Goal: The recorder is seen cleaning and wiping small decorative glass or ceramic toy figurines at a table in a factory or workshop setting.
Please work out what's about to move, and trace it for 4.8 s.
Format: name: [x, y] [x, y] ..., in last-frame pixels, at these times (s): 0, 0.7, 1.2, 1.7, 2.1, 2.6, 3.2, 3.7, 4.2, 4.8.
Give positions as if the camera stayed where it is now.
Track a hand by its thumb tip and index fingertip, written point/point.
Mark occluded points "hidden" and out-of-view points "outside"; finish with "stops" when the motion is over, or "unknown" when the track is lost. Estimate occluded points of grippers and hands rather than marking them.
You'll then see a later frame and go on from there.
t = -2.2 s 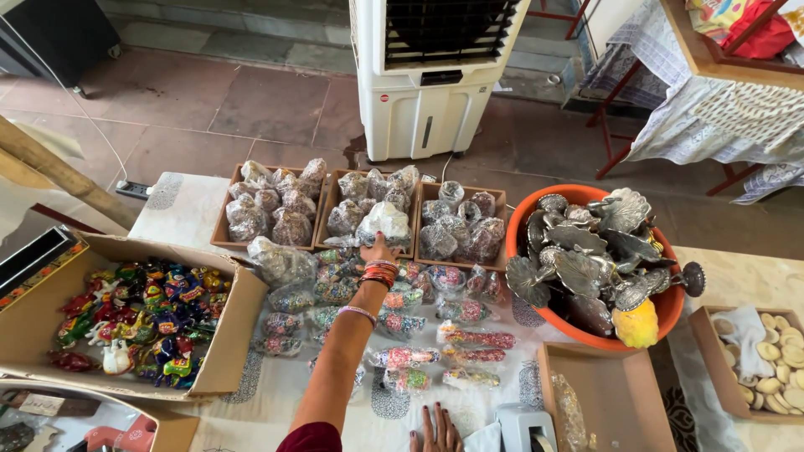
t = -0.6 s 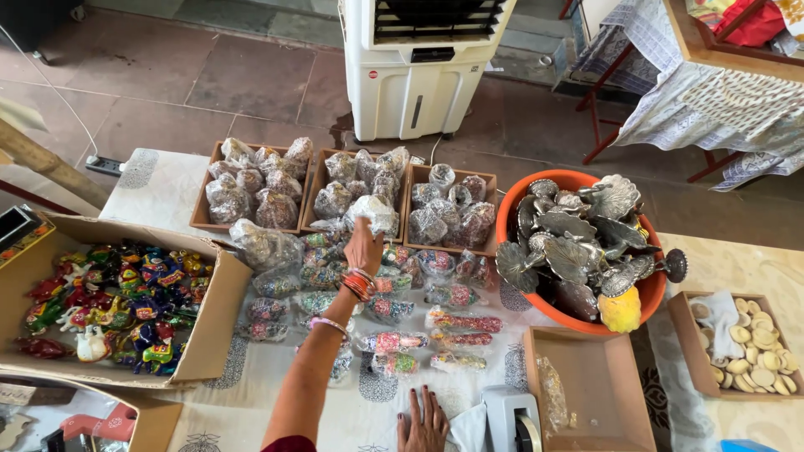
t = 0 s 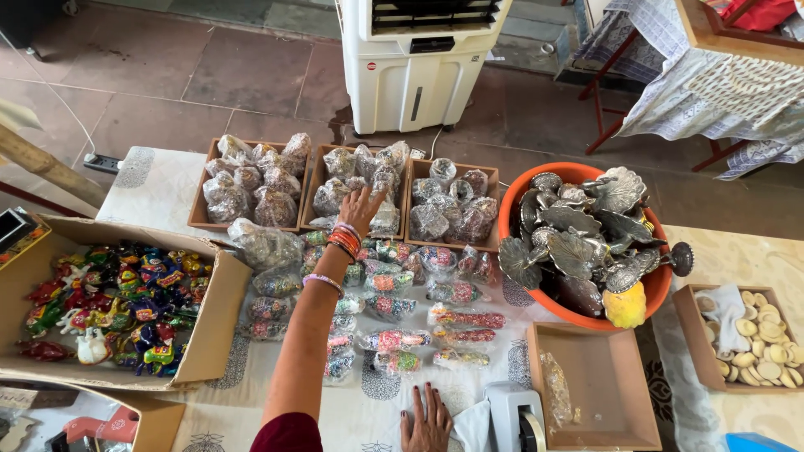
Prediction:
left hand: [367, 225]/[387, 187] [380, 262]/[400, 235] [325, 426]/[305, 396] outside outside [281, 448]/[253, 419] [272, 401]/[254, 383] [258, 401]/[242, 384] [272, 405]/[251, 388] [269, 401]/[250, 383]
right hand: [404, 413]/[419, 386] [406, 415]/[421, 387] [413, 418]/[426, 390] outside outside outside/[373, 436] [296, 366]/[278, 347] [264, 341]/[255, 315] [394, 247]/[412, 202] [397, 235]/[408, 208]

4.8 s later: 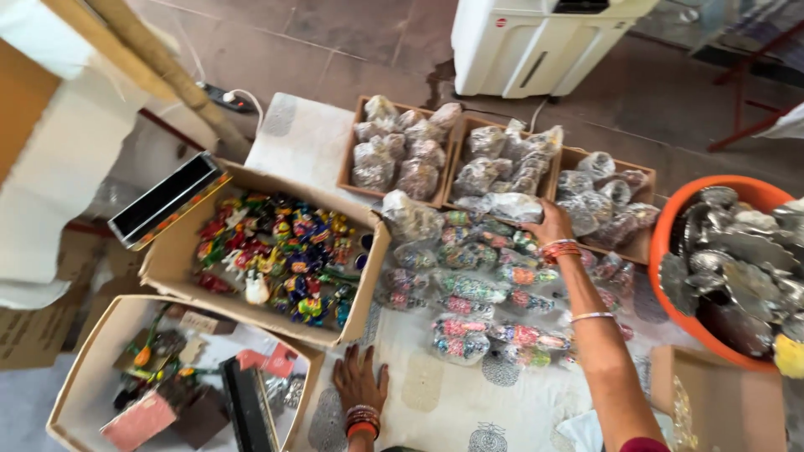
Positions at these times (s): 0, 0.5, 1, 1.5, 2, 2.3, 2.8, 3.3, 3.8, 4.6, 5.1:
white plastic-wrapped bundle: [513, 207] [531, 211] [532, 295] [526, 361] [502, 322] [425, 248] [411, 246] [405, 241] [405, 239] [404, 246] [404, 246]
plastic-wrapped blue-green figurine: [416, 255] [416, 255] hidden hidden hidden hidden hidden hidden hidden [400, 269] [404, 272]
plastic-wrapped pink patterned figurine: [408, 279] [408, 279] [408, 279] [408, 279] [401, 289] hidden hidden hidden hidden hidden [409, 303]
slim plastic-wrapped pink patterned figurine: [403, 300] [403, 300] [403, 300] [403, 300] [400, 315] hidden hidden hidden hidden [384, 380] [384, 380]
left hand: [385, 367]/[369, 347] [384, 366]/[368, 345] [410, 260]/[399, 236] [410, 259]/[419, 240] [408, 300]/[414, 290] [406, 300]/[410, 293] [404, 306]/[411, 293] [405, 309]/[413, 292] [408, 305]/[415, 291] [403, 274]/[412, 257] [398, 309]/[408, 291]
right hand: [519, 226]/[536, 200] [535, 232]/[562, 216] [521, 328]/[527, 324] [513, 391]/[526, 369] [494, 354]/[505, 332] [435, 271]/[450, 245] [439, 251]/[431, 233] [417, 257]/[427, 237] [429, 256]/[430, 239] [472, 434]/[482, 417] [473, 431]/[483, 416]

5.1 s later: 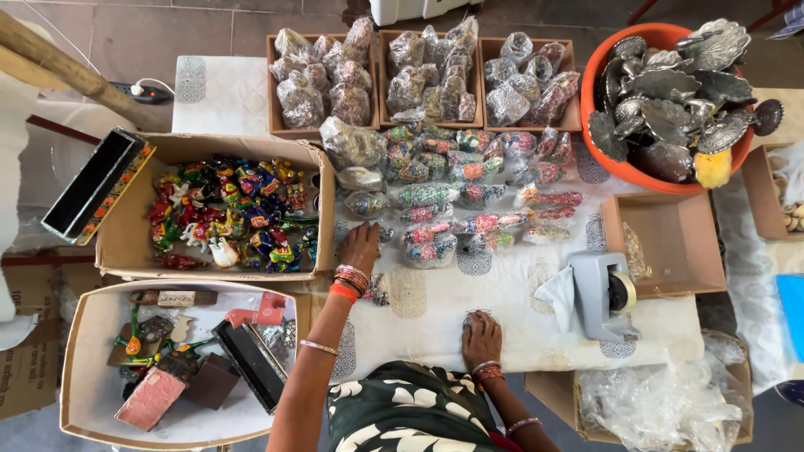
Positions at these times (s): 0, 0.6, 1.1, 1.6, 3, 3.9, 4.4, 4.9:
plastic-wrapped pink patterned figurine: [379, 234] [376, 234] [370, 220] [362, 228] stops
slim plastic-wrapped pink patterned figurine: [374, 294] [374, 294] [374, 294] [370, 263] [369, 252] stops
left hand: [370, 241]/[375, 221] [363, 239]/[370, 227] [362, 238]/[364, 215] [341, 336]/[340, 322] [345, 327]/[301, 306] [321, 338]/[319, 318] [326, 335]/[325, 322] [328, 338]/[329, 324]
right hand: [465, 328]/[471, 312] [465, 328]/[470, 313] [454, 318]/[463, 303] [374, 270]/[370, 256] [388, 291]/[402, 257] [287, 241]/[264, 222] [258, 223]/[218, 221] [288, 221]/[284, 225]

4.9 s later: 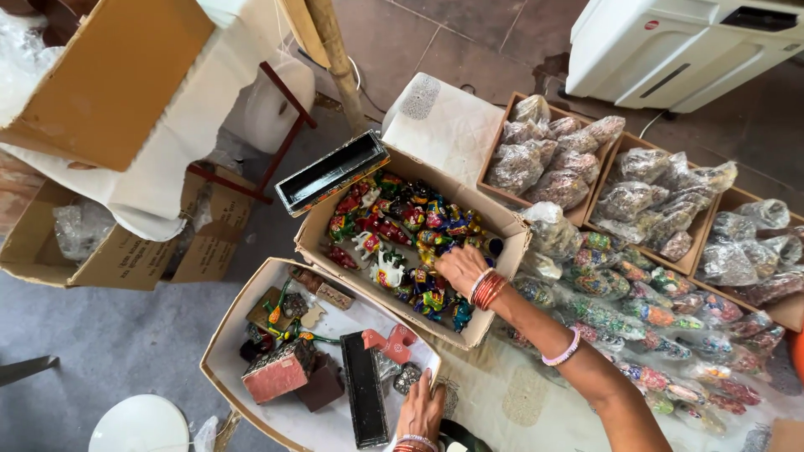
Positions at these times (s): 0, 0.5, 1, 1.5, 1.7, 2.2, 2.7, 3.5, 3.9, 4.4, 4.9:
red painted elephant figurine: hidden hidden [380, 235] [400, 239] [441, 267] [540, 393] [509, 424] [490, 411] [495, 409] stops
red camel figurine with green saddle: hidden hidden hidden hidden hidden hidden hidden [368, 218] [363, 226] [355, 239] [345, 254]
left hand: [433, 400]/[438, 387] [438, 402]/[442, 388] [434, 406]/[439, 389] [430, 403]/[436, 389] [430, 400]/[435, 386] [433, 380]/[436, 360] [368, 236]/[373, 231] [354, 206]/[364, 200] [363, 240]/[362, 234] [363, 249]/[361, 244] [333, 223]/[340, 225]
right hand: [450, 271]/[443, 271] [344, 259]/[329, 252] [391, 248]/[372, 245] [423, 233]/[415, 222] [454, 267]/[449, 249] [543, 398]/[515, 366] [527, 411]/[508, 398] [506, 405]/[504, 393] [510, 404]/[508, 391] stops

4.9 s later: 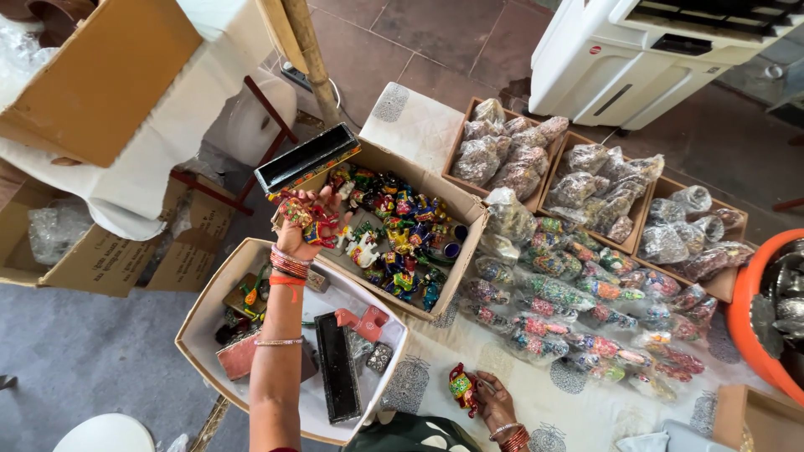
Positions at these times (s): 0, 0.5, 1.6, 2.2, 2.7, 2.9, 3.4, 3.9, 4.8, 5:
red painted elephant figurine: [465, 388] [463, 390] [457, 394] [476, 379] [559, 387] [562, 384] [565, 392] [501, 362] [578, 379] [592, 373]
red camel figurine with green saddle: [314, 226] hidden hidden [461, 391] [457, 375] [456, 370] [453, 357] [468, 354] [478, 339] [478, 339]
green painted camel figurine: hidden hidden hidden [473, 356] [485, 345] [491, 339] stops
dark red painted animal figurine: [299, 211] hidden hidden hidden hidden hidden [508, 388] [508, 388] [520, 363] [530, 361]
left hand: [303, 197]/[310, 198] [355, 202]/[358, 207] [358, 186]/[350, 189] [467, 359]/[463, 353] [472, 360]/[474, 357] [481, 351]/[479, 347] [448, 361]/[430, 341] [457, 362]/[450, 335] [494, 370]/[495, 351] [502, 365]/[508, 348]
right hand: [479, 383]/[477, 372] [478, 383]/[476, 372] [475, 391]/[475, 379] [490, 373]/[487, 362] [572, 403]/[578, 394] [576, 404]/[585, 393] [561, 392]/[586, 383] [515, 379]/[523, 361] [563, 389]/[588, 376] [588, 379]/[612, 371]

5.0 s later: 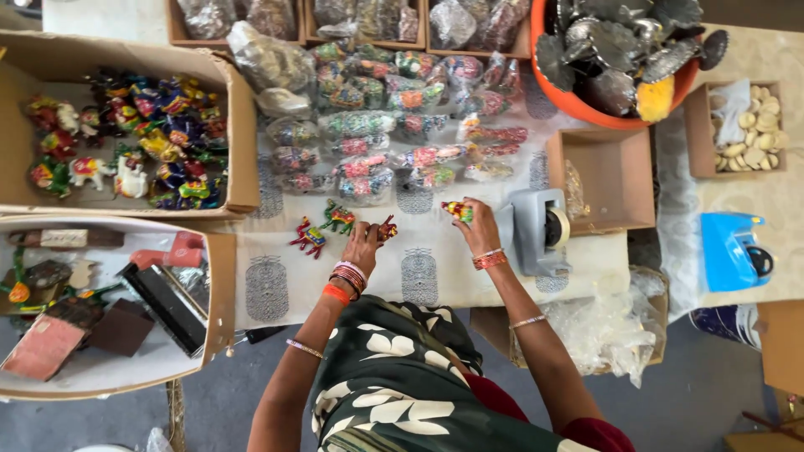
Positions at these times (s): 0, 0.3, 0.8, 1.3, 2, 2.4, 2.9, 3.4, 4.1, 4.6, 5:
red camel figurine with green saddle: [309, 236] [309, 236] [309, 236] [309, 236] [309, 236] [326, 238] [323, 236] [353, 223] [351, 226] stops
green painted camel figurine: [338, 218] [338, 218] [338, 218] [345, 214] [414, 251] [434, 216] stops
white wiping cloth: [504, 223] [504, 223] [504, 223] [504, 223] [504, 223] [504, 223] [504, 223] [504, 223] [504, 223] [508, 238] [486, 320]
left hand: [377, 244]/[377, 225] [378, 238]/[382, 215] [383, 240]/[375, 212] [354, 223]/[326, 198] [402, 256]/[404, 230] [328, 247]/[323, 223] [330, 255]/[318, 228] [354, 241]/[350, 216] [355, 247]/[336, 223] [320, 283]/[290, 266] [341, 364]/[331, 345]
right hand: [456, 219]/[471, 202] [458, 226]/[474, 205] [449, 228]/[473, 208] [434, 260]/[434, 246] [422, 266]/[421, 241] [435, 227]/[444, 213] [444, 245]/[453, 224] [457, 264]/[456, 249] [464, 259]/[461, 247] [484, 251]/[498, 229] [491, 298]/[485, 290]

